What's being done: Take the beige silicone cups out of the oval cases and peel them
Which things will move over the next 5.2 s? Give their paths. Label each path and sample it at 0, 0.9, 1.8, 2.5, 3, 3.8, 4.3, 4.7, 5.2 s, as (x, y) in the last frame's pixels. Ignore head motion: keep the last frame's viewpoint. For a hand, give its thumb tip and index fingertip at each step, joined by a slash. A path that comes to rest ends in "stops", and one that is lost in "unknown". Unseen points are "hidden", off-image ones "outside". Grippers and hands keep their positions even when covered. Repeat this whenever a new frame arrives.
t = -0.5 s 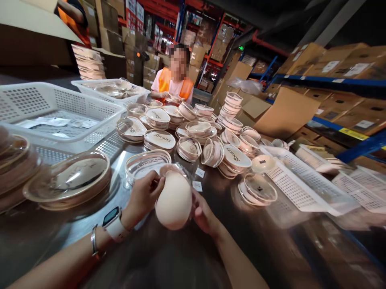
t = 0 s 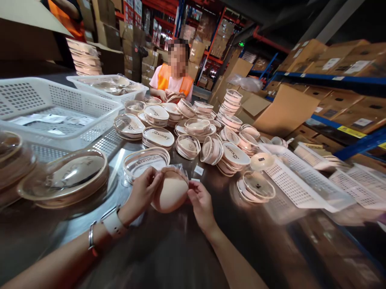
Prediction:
pair of beige silicone cups: (171, 191) (170, 225) (175, 235) (173, 242) (169, 234) (171, 231) (171, 227) (169, 229) (169, 231)
left hand: (164, 173)/(158, 182) (166, 178)/(160, 172) unknown
right hand: (188, 187)/(185, 184) (180, 196)/(179, 196) (193, 189)/(194, 198) (202, 193)/(207, 210) (177, 248)/(183, 233) (185, 214)/(183, 223) (177, 219)/(176, 213) (175, 218)/(176, 224) (179, 221)/(178, 229)

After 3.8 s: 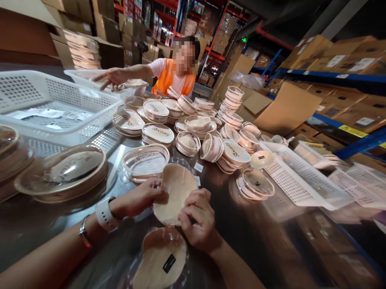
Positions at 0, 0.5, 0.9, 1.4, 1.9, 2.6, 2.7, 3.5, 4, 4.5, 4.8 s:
pair of beige silicone cups: (170, 226) (170, 223) (168, 225) (169, 227) (169, 228) (166, 226) (166, 228) (172, 220) (168, 201) (169, 216) (167, 219)
left hand: (171, 194)/(168, 192) (175, 204)/(179, 185) (176, 204)/(178, 188) (178, 208)/(179, 193) (178, 209)/(178, 198) (175, 208)/(178, 193) (173, 215)/(176, 199) (178, 193)/(167, 203) (169, 178)/(160, 184) (176, 196)/(181, 191) (172, 205)/(182, 197)
right hand: (184, 210)/(183, 219) (176, 215)/(176, 209) (174, 214)/(175, 220) (178, 217)/(177, 224) (178, 217)/(177, 225) (192, 192)/(197, 177) (189, 190)/(186, 192) (196, 182)/(199, 199) (181, 200)/(184, 199) (179, 198)/(181, 192) (180, 200)/(180, 200)

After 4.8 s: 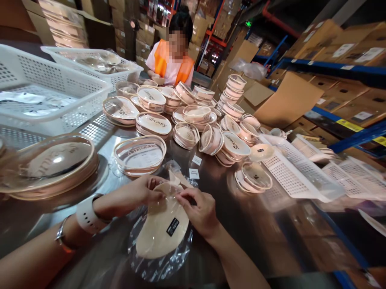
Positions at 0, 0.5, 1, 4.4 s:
clear oval case with beige trim: (211, 139) (211, 139) (211, 139) (186, 174)
right hand: (177, 196)/(178, 195) (178, 198)/(177, 199) (180, 192)/(180, 193) (210, 181)/(202, 187)

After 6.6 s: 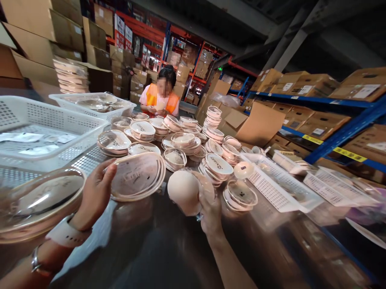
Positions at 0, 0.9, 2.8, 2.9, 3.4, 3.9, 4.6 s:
clear oval case with beige trim: (136, 177) (130, 205) stops
pair of beige silicone cups: (189, 191) (161, 243) (139, 275) (134, 285) (130, 281) (133, 273) (128, 284)
left hand: (119, 164)/(115, 159) (156, 227)/(160, 230) (149, 256)/(161, 246) (150, 265)/(161, 260) (165, 235)/(169, 239) (163, 216)/(153, 228) unknown
right hand: (199, 191)/(202, 183) (175, 214)/(182, 238) (173, 239)/(174, 218) (170, 237)/(168, 216) (175, 216)/(182, 223) (184, 203)/(191, 221) (182, 204)/(186, 222)

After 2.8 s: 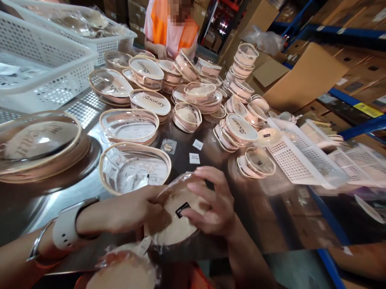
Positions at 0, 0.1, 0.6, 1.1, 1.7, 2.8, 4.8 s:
pair of beige silicone cups: (148, 239) (144, 244) (139, 240) (142, 234) (137, 240) (162, 204) (168, 217)
left hand: (159, 216)/(173, 209) (160, 225)/(173, 220) (177, 200)/(181, 201) (176, 181)/(164, 191) unknown
right hand: (188, 209)/(190, 187) (183, 203)/(181, 182) (190, 182)/(197, 189) (201, 169)/(207, 187) (198, 169)/(201, 187) (158, 210)/(155, 210) (177, 198)/(189, 209)

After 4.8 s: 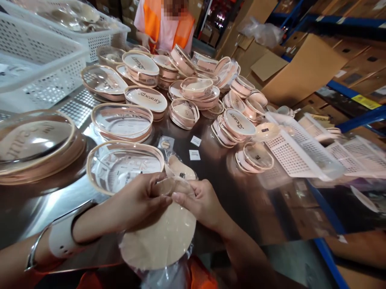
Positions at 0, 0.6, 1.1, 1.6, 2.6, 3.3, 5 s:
clear oval case with beige trim: (125, 167) (125, 167) (125, 167) (125, 167) (125, 167) (125, 167) (99, 176)
pair of beige silicone cups: (166, 213) (176, 209) (183, 208) (185, 203) (189, 221) (187, 223) (205, 192)
small clear plastic packet: (166, 144) (166, 144) (166, 144) (166, 144) (168, 149) (207, 160) hidden
right hand: (174, 195)/(187, 204) (189, 181)/(204, 199) (196, 184)/(212, 200) (196, 158)/(192, 160) (169, 157)/(164, 152) (218, 170)/(210, 164) (206, 186)/(203, 164)

